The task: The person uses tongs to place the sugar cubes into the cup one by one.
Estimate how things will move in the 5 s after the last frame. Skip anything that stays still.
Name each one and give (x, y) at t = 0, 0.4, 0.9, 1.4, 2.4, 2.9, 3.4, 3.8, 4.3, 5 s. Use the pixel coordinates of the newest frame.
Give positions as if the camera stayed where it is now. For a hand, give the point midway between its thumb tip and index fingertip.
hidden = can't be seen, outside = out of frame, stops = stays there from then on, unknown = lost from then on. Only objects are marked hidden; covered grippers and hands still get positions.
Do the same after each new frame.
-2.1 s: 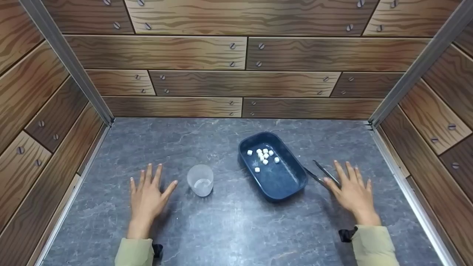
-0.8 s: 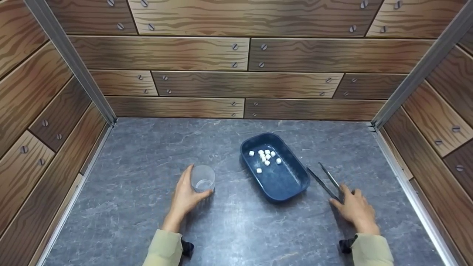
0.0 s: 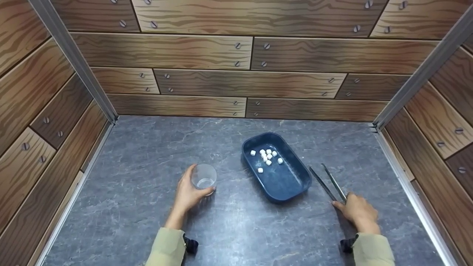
clear plastic cup: (204, 178) (205, 178) (205, 178) (208, 179) (208, 178) (211, 177) (218, 175) stops
metal tongs: (333, 188) (334, 190) (335, 188) (336, 187) (328, 169) (307, 172) (292, 174) (287, 175) stops
left hand: (213, 178) (213, 178) (213, 178) (217, 179) (217, 179) (221, 176) (228, 174) stops
right hand: (343, 204) (345, 204) (347, 201) (348, 197) (340, 181) (322, 181) (311, 187) (306, 186) (304, 185) (302, 184)

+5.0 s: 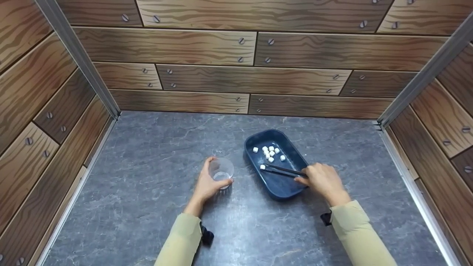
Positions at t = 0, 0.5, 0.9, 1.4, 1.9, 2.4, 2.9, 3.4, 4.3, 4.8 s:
metal tongs: (287, 172) (287, 173) (287, 173) (291, 171) (288, 165) (272, 166) (256, 172) (271, 167) (293, 170) (297, 171)
white sugar cube: (262, 167) (263, 167) (263, 166) (266, 160) (262, 151) (246, 153) (223, 173) stops
right hand: (305, 182) (305, 183) (305, 184) (306, 183) (303, 178) (294, 183) (281, 187) (291, 183) (310, 184) (314, 185)

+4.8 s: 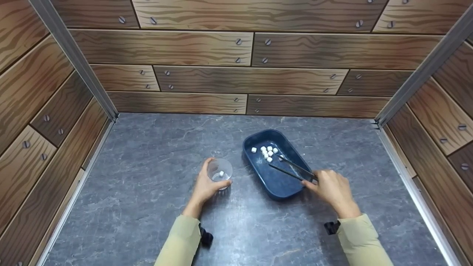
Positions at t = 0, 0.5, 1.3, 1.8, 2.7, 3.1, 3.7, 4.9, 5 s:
metal tongs: (296, 171) (297, 169) (298, 167) (298, 167) (298, 168) (297, 168) (293, 166) (252, 170) (256, 169)
white sugar cube: (281, 157) (281, 157) (281, 157) (281, 157) (280, 157) (278, 155) (271, 151) (223, 177) (223, 177)
right hand: (313, 184) (315, 183) (315, 180) (315, 181) (315, 182) (314, 183) (308, 182) (273, 186) (275, 185)

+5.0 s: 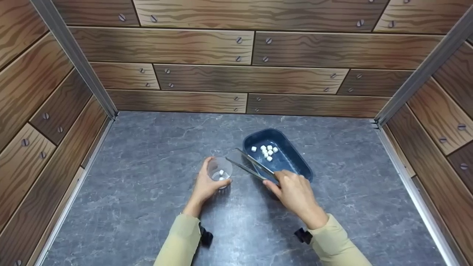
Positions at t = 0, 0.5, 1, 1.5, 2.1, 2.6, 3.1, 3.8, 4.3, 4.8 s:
metal tongs: (256, 168) (274, 165) (285, 168) (286, 168) (286, 170) (286, 169) (286, 169) (286, 169) (290, 168) (292, 170)
right hand: (275, 184) (290, 184) (302, 183) (304, 184) (304, 183) (303, 181) (303, 180) (302, 180) (307, 182) (308, 185)

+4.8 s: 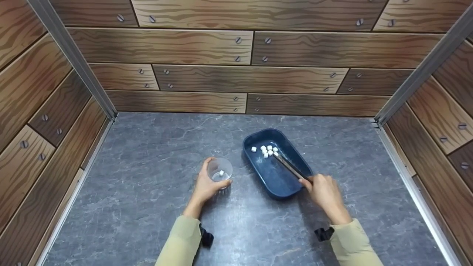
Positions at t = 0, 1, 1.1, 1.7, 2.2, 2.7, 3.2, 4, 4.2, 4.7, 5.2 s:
metal tongs: (293, 170) (263, 170) (259, 170) (252, 174) (272, 167) (282, 165) stops
white sugar cube: (276, 154) (242, 154) (238, 155) (224, 179) hidden hidden hidden hidden hidden hidden hidden
right hand: (308, 185) (284, 189) (281, 189) (273, 192) (289, 183) (298, 180) stops

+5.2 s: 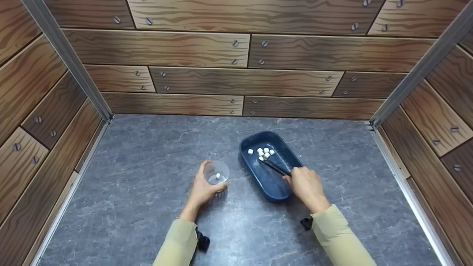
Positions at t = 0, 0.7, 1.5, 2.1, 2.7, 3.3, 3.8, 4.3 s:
metal tongs: (277, 168) (279, 170) (276, 167) (251, 176) (260, 172) (281, 170) (285, 171) (286, 167)
white sugar cube: (261, 158) (261, 157) (256, 151) (228, 163) hidden hidden hidden hidden
right hand: (294, 179) (294, 183) (292, 180) (276, 193) (279, 189) (297, 183) (301, 185) (302, 183)

